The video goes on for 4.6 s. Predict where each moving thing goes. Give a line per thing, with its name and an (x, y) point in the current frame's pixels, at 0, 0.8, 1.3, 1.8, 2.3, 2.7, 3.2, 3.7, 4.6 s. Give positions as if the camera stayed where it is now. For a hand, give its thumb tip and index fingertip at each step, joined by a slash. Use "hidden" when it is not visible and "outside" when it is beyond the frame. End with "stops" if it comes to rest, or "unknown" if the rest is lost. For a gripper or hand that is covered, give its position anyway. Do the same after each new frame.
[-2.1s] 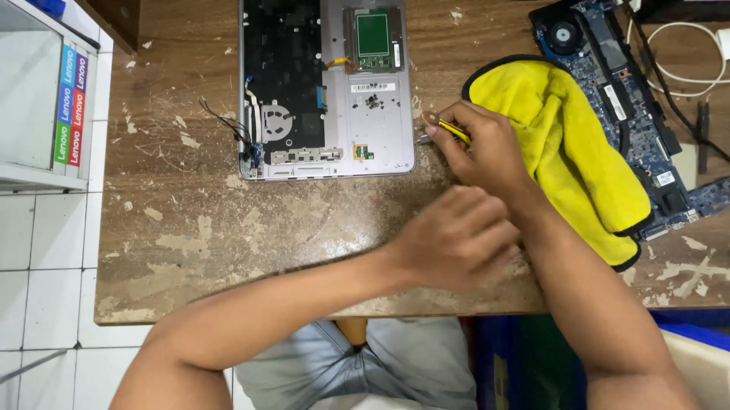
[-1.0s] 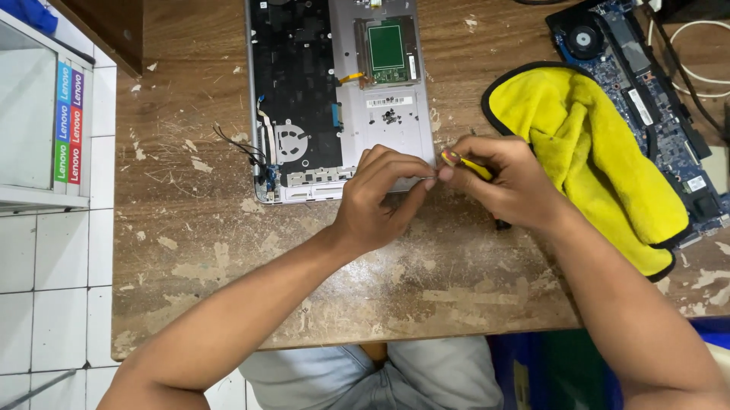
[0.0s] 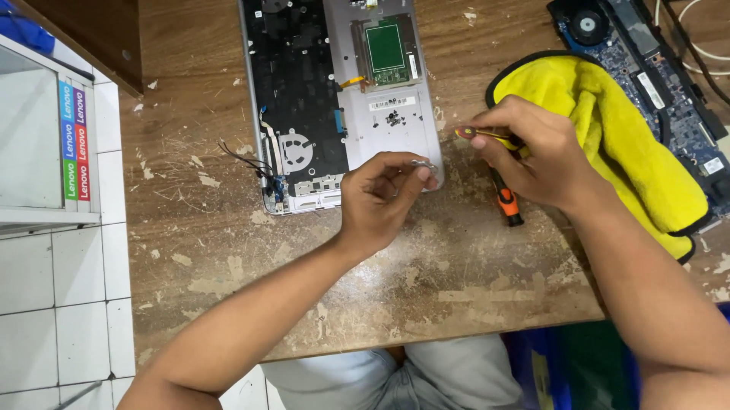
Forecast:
yellow utility knife: (500, 139) (494, 177) (485, 174) (496, 163) (484, 172) (479, 174) (483, 147) (489, 150) (478, 174)
small silver metal bracket: (423, 165) (432, 172) (441, 181) (434, 178) stops
left hand: (427, 174)/(428, 164) (426, 179)/(427, 167) (439, 185)/(443, 174) (426, 178)/(410, 154) (421, 176)/(406, 162) stops
right hand: (470, 134)/(464, 126) (454, 177)/(460, 175) (446, 168)/(450, 170) (461, 157)/(460, 158) (447, 173)/(447, 172) (437, 176)/(441, 175) (454, 142)/(453, 143) (455, 153)/(458, 148) (440, 182)/(446, 181)

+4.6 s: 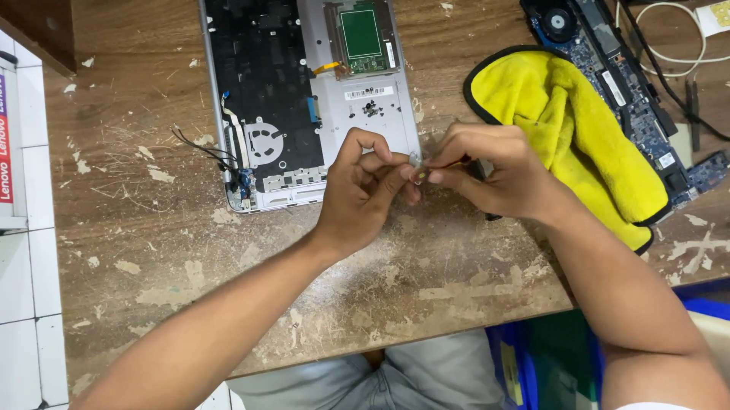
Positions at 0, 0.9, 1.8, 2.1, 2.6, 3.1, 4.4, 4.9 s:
yellow utility knife: (463, 166) (475, 140) (467, 163) (473, 143) (464, 163) (468, 163) stops
left hand: (405, 167)/(390, 160) (407, 176)/(390, 167) (403, 173)/(389, 171) (404, 176)/(391, 172) (405, 190)/(390, 169) (409, 183)/(398, 158) (414, 176)/(393, 158) (415, 177)/(392, 158)
right hand: (425, 174)/(430, 174) (437, 143)/(443, 142) (426, 168)/(431, 167) (437, 144)/(442, 142) (417, 173)/(418, 166) (417, 174)/(422, 169) (430, 162)/(433, 165) (427, 171)/(429, 168)

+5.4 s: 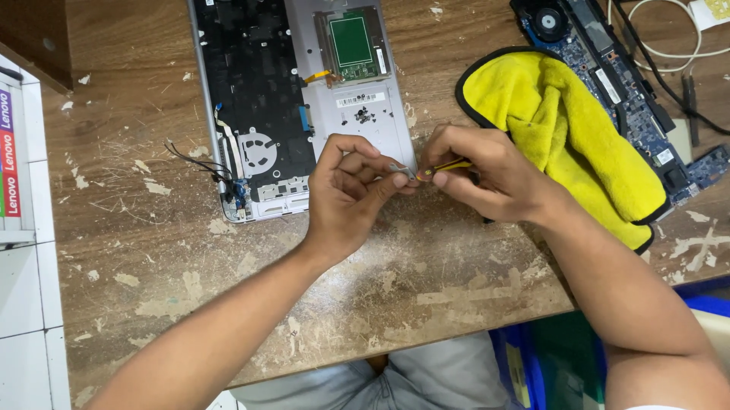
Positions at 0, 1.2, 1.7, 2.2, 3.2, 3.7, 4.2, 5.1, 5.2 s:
yellow utility knife: (460, 165) (467, 148) (465, 166) (460, 176) (467, 174) (475, 168) (465, 170) (461, 159) (469, 158)
small silver metal bracket: (401, 171) (415, 186) (414, 185) (416, 190) stops
left hand: (401, 177)/(378, 156) (410, 189)/(396, 136) (409, 187)/(393, 136) (410, 189)/(400, 137) (412, 188)/(403, 148) (414, 189)/(406, 151) (417, 191)/(407, 149) (416, 197)/(401, 149) (416, 195)/(401, 149)
right hand: (428, 170)/(422, 169) (431, 155)/(438, 151) (425, 177)/(436, 175) (421, 189)/(431, 186) (436, 185)/(442, 191) (444, 180)/(445, 184) (428, 185)/(439, 185) (421, 164)/(430, 168) (426, 161)/(433, 165)

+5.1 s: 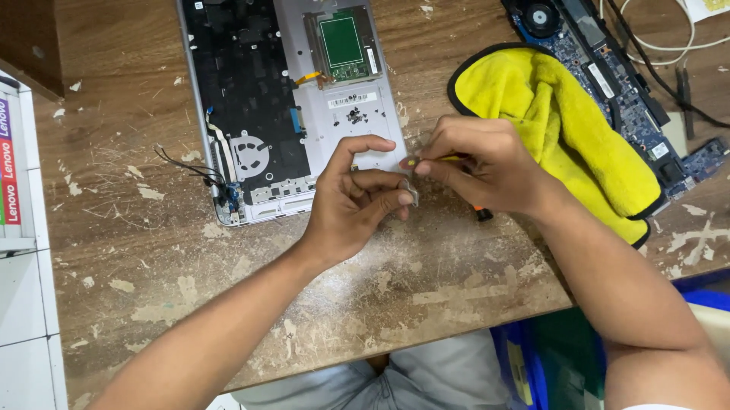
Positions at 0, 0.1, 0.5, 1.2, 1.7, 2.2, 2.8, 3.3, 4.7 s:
small silver metal bracket: (411, 192) (411, 192) (412, 192) (413, 195) (417, 198) (401, 184) (405, 182) (406, 176) (415, 190)
left hand: (409, 197)/(393, 149) (409, 195)/(393, 149) (409, 195)/(393, 148) (410, 195)/(392, 147) (414, 202)/(398, 149) (404, 192)/(389, 137) (408, 187)/(392, 139) (407, 183)/(385, 134) (412, 196)/(389, 171)
right hand: (412, 164)/(421, 168) (417, 161)/(424, 165) (415, 157)/(423, 163) (409, 182)/(419, 188) (419, 184)/(425, 181) (413, 182)/(419, 181) (426, 175)/(427, 176) (425, 160)/(426, 161) (421, 163)/(426, 167)

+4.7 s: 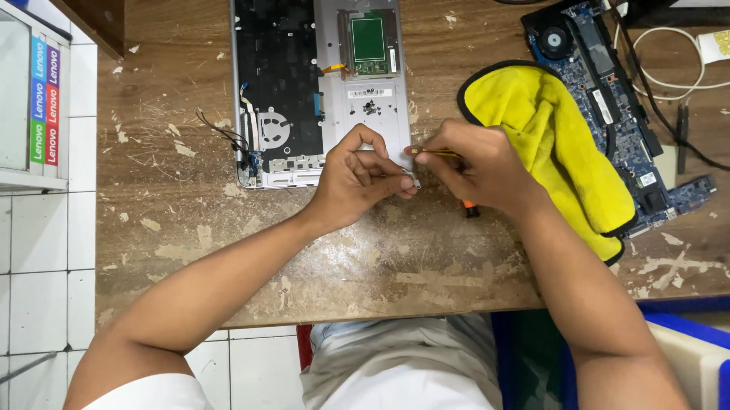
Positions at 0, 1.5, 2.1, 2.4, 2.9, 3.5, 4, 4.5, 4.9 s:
small silver metal bracket: (411, 178) (408, 168) (406, 164) (407, 168) (405, 167) (410, 173) stops
left hand: (407, 182)/(390, 157) (406, 180)/(395, 152) (407, 183)/(394, 153) (407, 183)/(394, 151) (406, 178)/(393, 149) (409, 183)/(399, 150) (410, 185)/(400, 150) (413, 187)/(415, 148) (415, 186)/(411, 161)
right hand: (418, 154)/(422, 158) (418, 165)/(424, 166) (419, 158)/(423, 160) (412, 168)/(421, 170) (416, 163)/(427, 164) (416, 174)/(423, 174) (413, 173)/(422, 171) (422, 168)/(428, 168) (417, 170)/(421, 165)

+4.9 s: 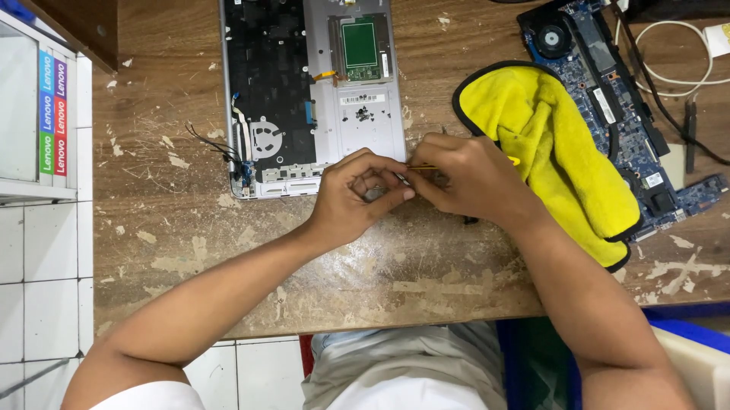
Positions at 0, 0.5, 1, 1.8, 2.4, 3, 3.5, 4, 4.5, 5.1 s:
yellow utility knife: (449, 166) (448, 163) (447, 169) (446, 153) (453, 138) (447, 152) (445, 152) (444, 156) (443, 158) (442, 162)
small silver metal bracket: (403, 180) (394, 168) (399, 173) (399, 159) (382, 144) (377, 148) (377, 148) (389, 155) (392, 161) (393, 162)
left hand: (409, 194)/(404, 168) (399, 181)/(384, 153) (398, 177)/(380, 144) (396, 175)/(381, 148) (387, 175)/(385, 167) (377, 161)/(378, 141) (380, 153)/(381, 135) (383, 163)/(388, 139) (386, 170)/(390, 140) (384, 169)/(390, 147)
right hand: (411, 177)/(415, 172) (410, 169)/(421, 168) (403, 178)/(416, 176) (414, 152)/(423, 156) (422, 137)/(423, 128) (418, 159)/(415, 150) (417, 160)/(414, 150) (400, 167)/(395, 146) (402, 170)/(396, 155) (409, 171)/(405, 163)

